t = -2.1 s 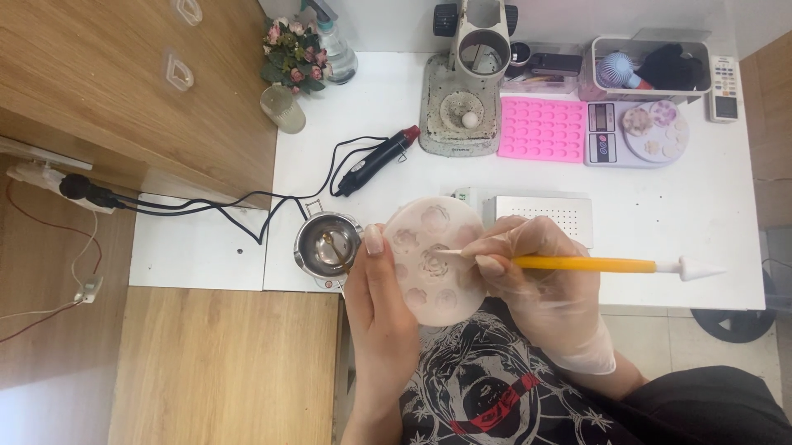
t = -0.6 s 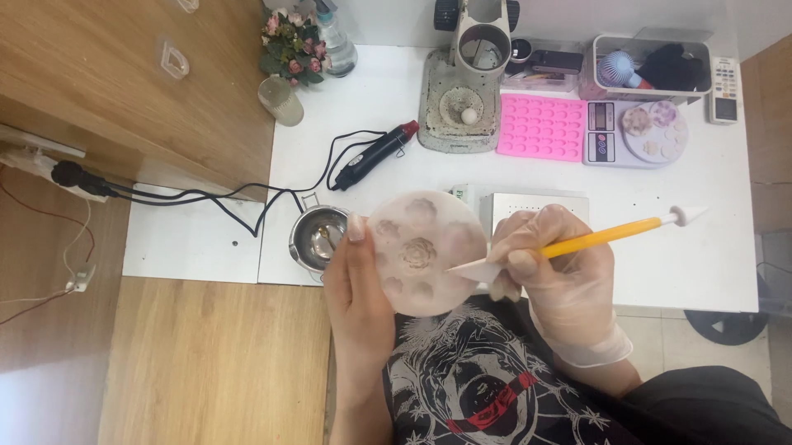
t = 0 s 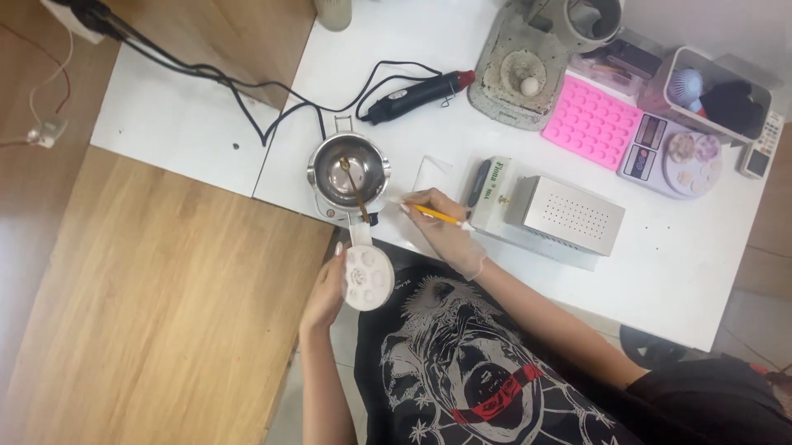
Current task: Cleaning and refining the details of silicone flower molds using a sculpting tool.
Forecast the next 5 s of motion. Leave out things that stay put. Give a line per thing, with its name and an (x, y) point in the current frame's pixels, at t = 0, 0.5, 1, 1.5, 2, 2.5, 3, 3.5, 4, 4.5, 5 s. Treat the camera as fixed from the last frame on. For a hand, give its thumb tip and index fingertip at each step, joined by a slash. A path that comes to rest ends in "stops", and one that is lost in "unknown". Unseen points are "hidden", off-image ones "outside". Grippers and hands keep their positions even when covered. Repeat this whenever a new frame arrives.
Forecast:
round pale pink silicone flower mold: (368, 277) (384, 259) (384, 260) (382, 261) (376, 269) (352, 281) (429, 244) (552, 251) (585, 268) (576, 254) (326, 278)
yellow sculpting tool with white tips: (436, 215) (407, 222) (419, 226) (421, 228) (468, 219) (486, 215) (626, 291) outside outside outside (530, 186)
left hand: (340, 252)/(362, 249) (356, 239)/(376, 240) (356, 240)/(376, 240) (356, 242)/(377, 243) (348, 250)/(368, 252) (315, 261)/(323, 249) (372, 232)/(392, 253) (474, 219)/(504, 221) (506, 226)/(548, 233) (504, 216)/(544, 232) (280, 253)/(294, 229)
right hand: (408, 208)/(409, 204) (387, 210)/(389, 203) (395, 217)/(398, 211) (397, 221)/(398, 214) (434, 209)/(438, 204) (453, 200)/(455, 201) (544, 291)/(523, 281) (708, 316)/(660, 288) (729, 347)/(639, 304) (726, 301)/(668, 280) (490, 172)/(495, 178)

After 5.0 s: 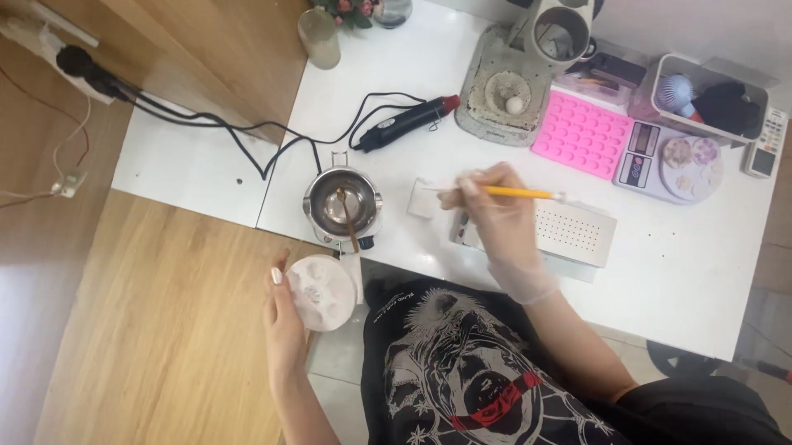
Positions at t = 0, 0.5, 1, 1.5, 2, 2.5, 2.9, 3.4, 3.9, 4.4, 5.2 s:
round pale pink silicone flower mold: (321, 293) (376, 277) (376, 274) (377, 276) (376, 277) (391, 248) (457, 242) (490, 190) (537, 213) (513, 222) (519, 225)
yellow sculpting tool with white tips: (505, 192) (412, 224) (410, 235) (440, 215) (481, 198) (532, 294) (671, 270) (705, 318) (752, 289) (738, 302) (767, 284)
left hand: (274, 272)/(289, 249) (348, 258)/(368, 258) (346, 257)/(367, 257) (350, 257)/(370, 258) (343, 262)/(350, 254) (326, 233)/(360, 241) (386, 233)/(417, 217) (448, 215)/(440, 209) (473, 198)/(506, 177) (438, 223)/(479, 223) (445, 215)/(470, 255)
right hand: (465, 182)/(471, 187) (384, 222)/(390, 220) (385, 229)/(386, 224) (410, 210)/(411, 207) (442, 188)/(443, 194) (449, 295)/(448, 290) (589, 235)/(587, 244) (629, 262)/(607, 257) (664, 240)/(667, 236) (626, 244)/(599, 263) (676, 253)/(660, 238)

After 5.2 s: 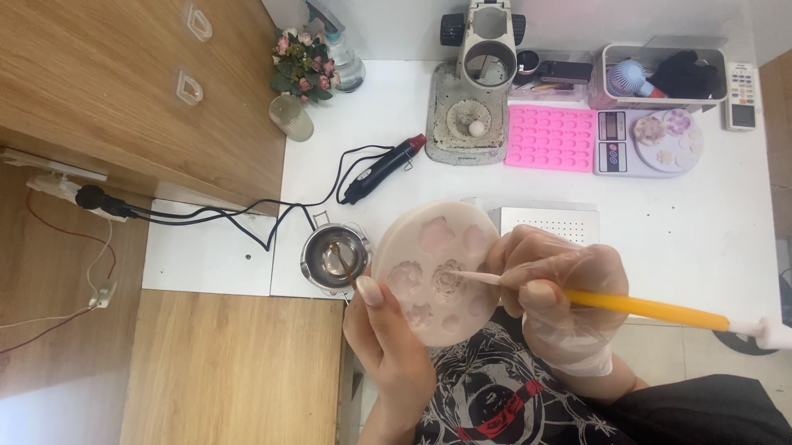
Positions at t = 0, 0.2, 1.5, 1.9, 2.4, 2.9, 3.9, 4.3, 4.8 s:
round pale pink silicone flower mold: (438, 274) (439, 273) (439, 278) (426, 284) (405, 284) (390, 308) (388, 330) (391, 322) (391, 315)
yellow sculpting tool with white tips: (631, 305) (613, 302) (590, 275) (582, 253) (605, 293) (550, 335) (543, 263) (561, 310) (551, 311)
left hand: (362, 284)/(402, 311) (365, 280)/(407, 300) (376, 234)/(413, 271) (363, 239)/(401, 274) (327, 280)/(363, 262) (340, 293)/(359, 319) (353, 308)/(363, 331) (349, 297)/(373, 314) (339, 293)/(374, 303)
right hand: (543, 290)/(542, 273) (510, 293)/(511, 274) (498, 265)/(517, 273) (503, 258)/(519, 258) (558, 287)/(544, 258) (467, 325)/(464, 314) (490, 285)/(503, 293) (476, 319)/(484, 307) (474, 324)/(472, 308)

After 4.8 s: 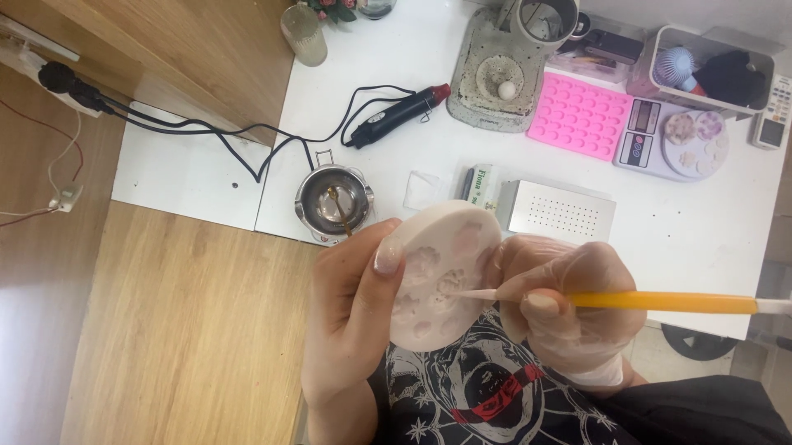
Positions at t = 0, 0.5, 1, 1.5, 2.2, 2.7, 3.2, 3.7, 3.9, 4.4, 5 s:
round pale pink silicone flower mold: (441, 276) (446, 273) (439, 267) (420, 259) (386, 252) (313, 276) (376, 282) (382, 264) (382, 264) (385, 265) (359, 281)
yellow sculpting tool with white tips: (647, 300) (649, 315) (600, 246) (563, 228) (525, 223) (513, 201) (418, 213) (414, 223) (416, 225) (434, 222) (467, 206)
left hand: (389, 241)/(418, 259) (396, 240)/(422, 257) (396, 247)/(410, 259) (366, 249)/(401, 246) (318, 288)/(363, 233) (297, 281)/(269, 258) (346, 278)/(359, 269) (350, 262)/(375, 252) (348, 261)/(374, 252) (351, 263)/(375, 254) (327, 282)/(327, 266)
right hand: (553, 300)/(536, 282) (555, 312)/(510, 301) (508, 246)/(518, 267) (499, 223)/(505, 246) (473, 215)/(482, 230) (474, 186)/(474, 209) (390, 212)/(395, 216) (387, 218)/(392, 220) (389, 221)/(394, 221) (409, 216)/(414, 219) (436, 200)/(434, 217)

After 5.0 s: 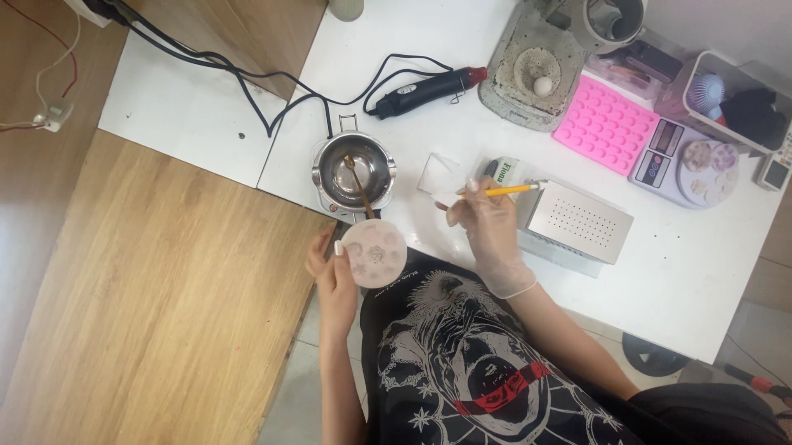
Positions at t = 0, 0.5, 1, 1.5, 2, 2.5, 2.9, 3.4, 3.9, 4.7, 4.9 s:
round pale pink silicone flower mold: (374, 253) (482, 251) (570, 268) (594, 252) (603, 219) (590, 239) (579, 252) (513, 244) (440, 233) (403, 231) (384, 221)
yellow sculpting tool with white tips: (504, 190) (686, 252) outside outside (705, 232) (656, 218) (642, 219) (563, 202) (499, 250) (445, 219) (428, 208)
left hand: (342, 250)/(340, 234) (414, 212)/(443, 216) (495, 220)/(528, 221) (534, 203)/(558, 212) (567, 190)/(571, 200) (576, 193)/(567, 209) (554, 198)/(548, 226) (481, 200)/(501, 209) (409, 202)/(415, 212) (379, 198)/(388, 215) (358, 193)/(367, 209)
right hand: (472, 180)/(466, 197) (674, 237)/(642, 241) (681, 318)/(686, 307) outside/(786, 201) (668, 185)/(673, 183) (612, 190)/(594, 190) (604, 197)/(580, 197) (533, 195)/(508, 182) (450, 228)/(478, 225) (394, 205)/(424, 214) (383, 193)/(408, 202)

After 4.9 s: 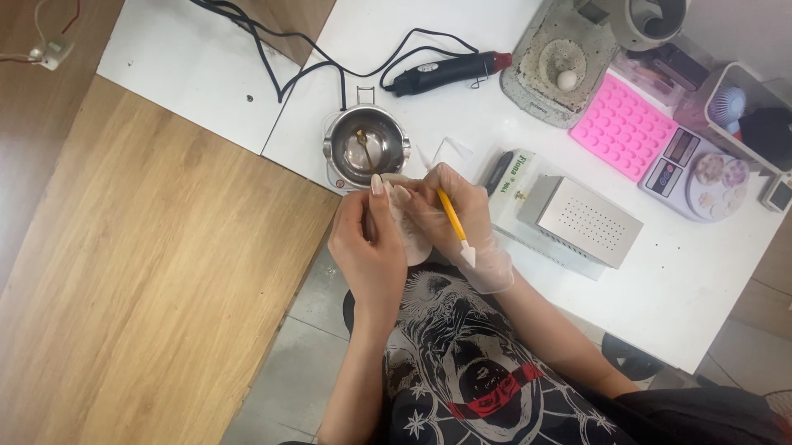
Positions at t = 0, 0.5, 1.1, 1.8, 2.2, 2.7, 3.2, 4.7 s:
round pale pink silicone flower mold: (402, 221) (383, 200) (353, 194) (383, 219) (463, 260) (492, 291) (463, 262) (506, 265)
yellow sculpting tool with white tips: (449, 211) (424, 184) (450, 157) (566, 197) (607, 304) (673, 298) (639, 250) (752, 308)
left hand: (378, 190)/(385, 207) (355, 166)/(366, 181) (315, 177)/(336, 193) (327, 195)/(353, 224) (399, 228)/(411, 255) (440, 253)/(442, 286) (424, 233)/(434, 245) (522, 279)/(482, 175)
right hand: (402, 192)/(428, 203) (385, 174)/(406, 181) (404, 143)/(429, 152) (561, 154)/(529, 172) (540, 270)/(543, 242) (569, 268)/(596, 263) (568, 234)/(570, 247) (693, 279)/(655, 260)

